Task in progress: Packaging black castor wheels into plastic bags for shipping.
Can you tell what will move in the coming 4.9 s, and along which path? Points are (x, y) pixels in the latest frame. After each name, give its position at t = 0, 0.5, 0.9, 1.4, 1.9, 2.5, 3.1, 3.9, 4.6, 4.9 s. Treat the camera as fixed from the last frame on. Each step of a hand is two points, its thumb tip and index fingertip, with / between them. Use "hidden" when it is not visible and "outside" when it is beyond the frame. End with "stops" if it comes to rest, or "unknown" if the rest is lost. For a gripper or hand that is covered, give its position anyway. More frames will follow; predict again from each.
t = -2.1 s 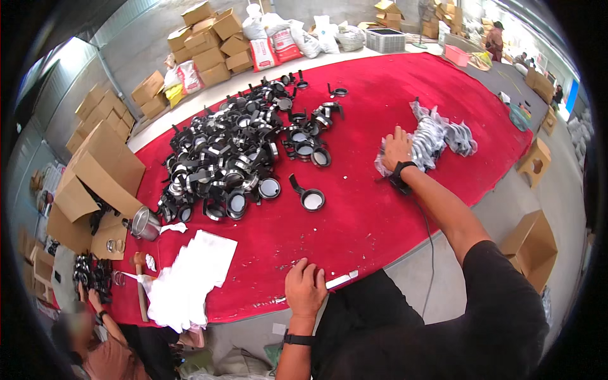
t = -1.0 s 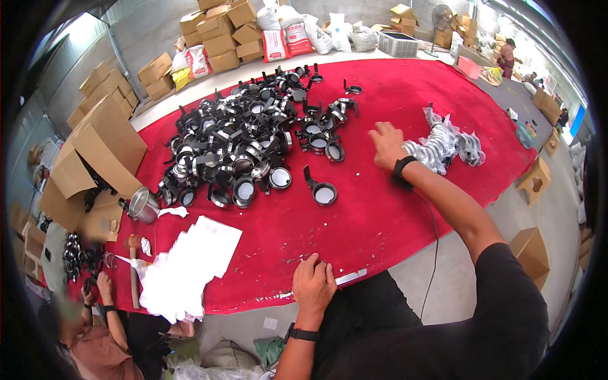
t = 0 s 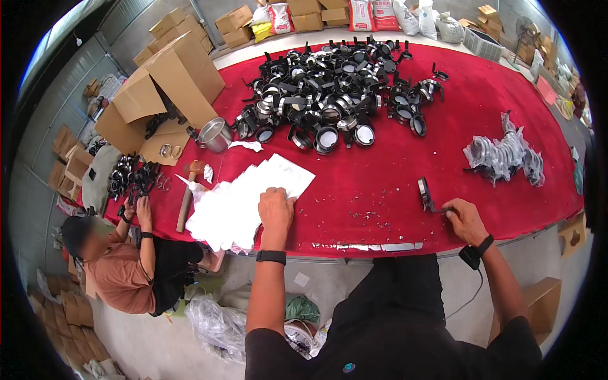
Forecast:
black and silver castor wheel: (425, 194) (427, 194) (422, 175) (398, 174) (439, 172) (457, 173) (430, 221) (436, 199) (442, 202) (473, 147)
clear plastic bag: (290, 178) (298, 183) (309, 169) (370, 199) (410, 197) (418, 205) (427, 211) (437, 208) (437, 204) (469, 151)
clear plastic bag: hidden hidden hidden (354, 196) (334, 196) stops
left hand: (292, 197)/(284, 190) (286, 190)/(283, 191) (305, 186)/(305, 189) (362, 218)/(360, 207) (348, 208)/(340, 194) (392, 204)/(391, 208) (422, 217)/(418, 217) (422, 233)/(412, 230) (423, 240)/(426, 230) (402, 229)/(398, 214)
right hand: (450, 213)/(446, 202) (428, 220)/(435, 197) (407, 203)/(410, 186) (380, 201)/(390, 187) (420, 197)/(422, 182) (431, 199)/(437, 187) (433, 236)/(421, 238) (417, 235)/(414, 218) (427, 210)/(433, 196) (459, 148)/(467, 144)

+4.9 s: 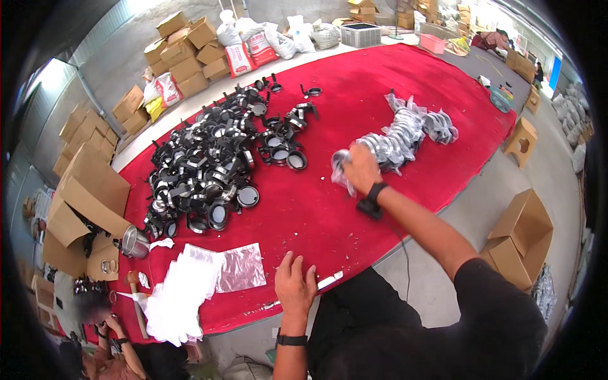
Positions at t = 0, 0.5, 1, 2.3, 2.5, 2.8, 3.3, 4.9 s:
black and silver castor wheel: (343, 163) (360, 154) stops
clear plastic bag: (342, 169) (358, 157) stops
black and silver castor wheel: (296, 161) (296, 161) (296, 161) (339, 201) (317, 213) (303, 225) (306, 225) (305, 235)
clear plastic bag: (240, 268) (240, 268) (240, 268) (251, 256) (271, 252) (294, 255) (302, 260) (317, 239)
left hand: (316, 267)/(305, 257) (312, 264)/(299, 260) (314, 265)/(302, 263) (257, 264)/(257, 262) (281, 260)/(280, 260) (294, 261)/(293, 262) (298, 257)/(298, 260) (325, 263)/(316, 265)
right hand: (345, 160)/(352, 152) (360, 149)/(363, 128) (288, 134)/(294, 122) (340, 220)/(342, 221) (318, 237)/(318, 236) (305, 251)/(306, 248) (311, 255)/(313, 249) (320, 274)/(323, 266)

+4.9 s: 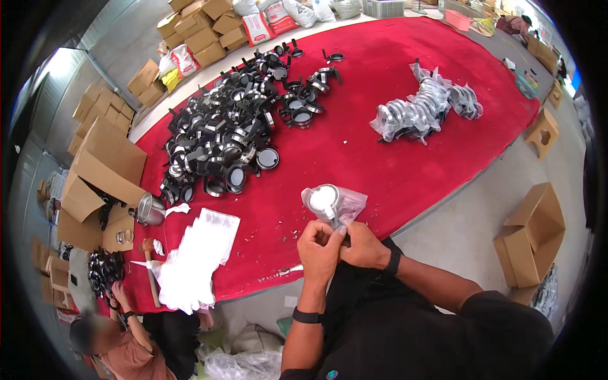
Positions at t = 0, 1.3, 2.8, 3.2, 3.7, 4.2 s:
black and silver castor wheel: (324, 199) (382, 119) stops
clear plastic bag: (336, 204) (378, 123) stops
black and silver castor wheel: (268, 159) (268, 159) (280, 170) (312, 169) (290, 250) (328, 264)
black and silver castor wheel: hidden hidden (262, 163) (264, 180) stops
left hand: (343, 230)/(334, 232) (315, 233)/(305, 229) (314, 233)/(307, 231) (313, 231)/(302, 225) (301, 247)/(294, 233) (245, 236)/(232, 228)
right hand: (337, 242)/(340, 234) (380, 116)/(386, 94) (282, 177)/(286, 145) (316, 153)/(312, 164) (323, 236)/(327, 218) (349, 284)/(342, 267)

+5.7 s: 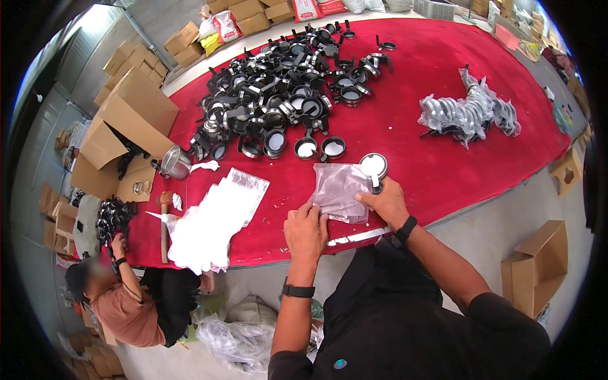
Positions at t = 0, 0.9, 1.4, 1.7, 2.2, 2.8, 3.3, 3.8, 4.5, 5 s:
black and silver castor wheel: (373, 166) (376, 170) (398, 163) (391, 166) (391, 221) (382, 227) (374, 194) (372, 192) (396, 145) (425, 113)
clear plastic bag: (342, 192) (356, 204) (365, 204) (364, 205) (364, 204) (361, 199) (370, 202) (370, 202) (398, 151) (421, 113)
clear plastic bag: (328, 198) (282, 190) stops
left hand: (325, 216)/(317, 207) (360, 213)/(355, 209) (352, 215)/(345, 213) (358, 206)/(350, 203) (359, 211)/(358, 202) (376, 217)/(387, 205) (351, 209)/(332, 196) (384, 227)/(373, 219) (379, 226)/(370, 201) (356, 219)/(346, 207)
right hand: (359, 196)/(368, 186) (361, 200)/(370, 195) (381, 191)/(386, 183) (376, 195)/(386, 185) (404, 233)/(391, 184) (376, 240)/(369, 215) (387, 218)/(378, 199) (380, 232)/(375, 214) (397, 148)/(400, 142) (422, 108)/(426, 86)

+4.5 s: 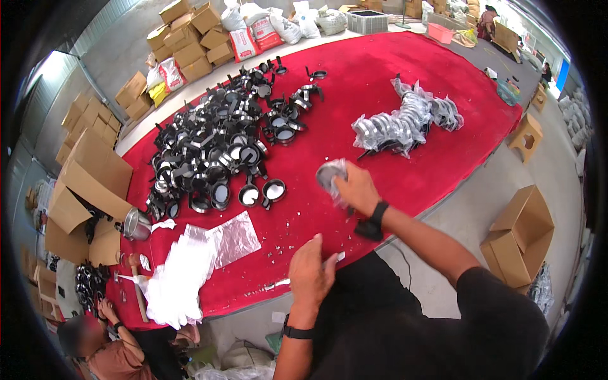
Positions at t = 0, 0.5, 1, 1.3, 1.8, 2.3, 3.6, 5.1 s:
black and silver castor wheel: (331, 177) (361, 135) (362, 131) (361, 129) (363, 131) (352, 136) stops
clear plastic bag: (334, 181) (357, 135) (357, 129) (356, 129) (359, 130) (345, 136) stops
black and silver castor wheel: (275, 190) (275, 190) (275, 190) (275, 190) (275, 190) (268, 196) (325, 247) (325, 194)
clear plastic bag: (235, 239) (235, 239) (235, 239) (235, 239) (235, 239) (235, 239) (235, 239) (297, 251)
left hand: (332, 255)/(316, 235) (310, 252)/(297, 243) (310, 252)/(299, 243) (309, 252)/(300, 244) (310, 251)/(301, 244) (311, 251)/(301, 244) (284, 240)/(272, 231) (282, 250)/(283, 250)
right hand: (336, 177)/(339, 170) (359, 129)/(359, 107) (356, 125)/(367, 104) (359, 123)/(358, 107) (354, 126)/(361, 115) (266, 203)/(261, 185) (326, 276)/(326, 266) (306, 232)/(308, 215)

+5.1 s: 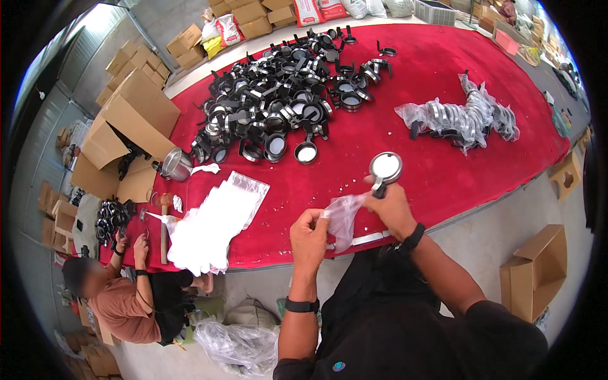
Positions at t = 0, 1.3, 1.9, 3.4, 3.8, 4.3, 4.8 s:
black and silver castor wheel: (386, 166) (364, 213) (357, 229) (392, 180) (378, 228) (371, 206) (363, 197)
clear plastic bag: (343, 218) (341, 210) (344, 203) (362, 221) (370, 212) (364, 204) (356, 202)
left hand: (330, 214)/(331, 214) (357, 227)/(364, 211) (352, 217)/(360, 206) (346, 227)/(345, 218) (359, 226)/(364, 213) (361, 229)/(366, 211) (365, 229)/(371, 212)
right hand: (359, 200)/(363, 184) (362, 240)/(361, 239) (364, 245)/(370, 236) (386, 207)/(390, 185) (389, 232)/(377, 202) (375, 222)/(380, 193) (365, 227)/(366, 213)

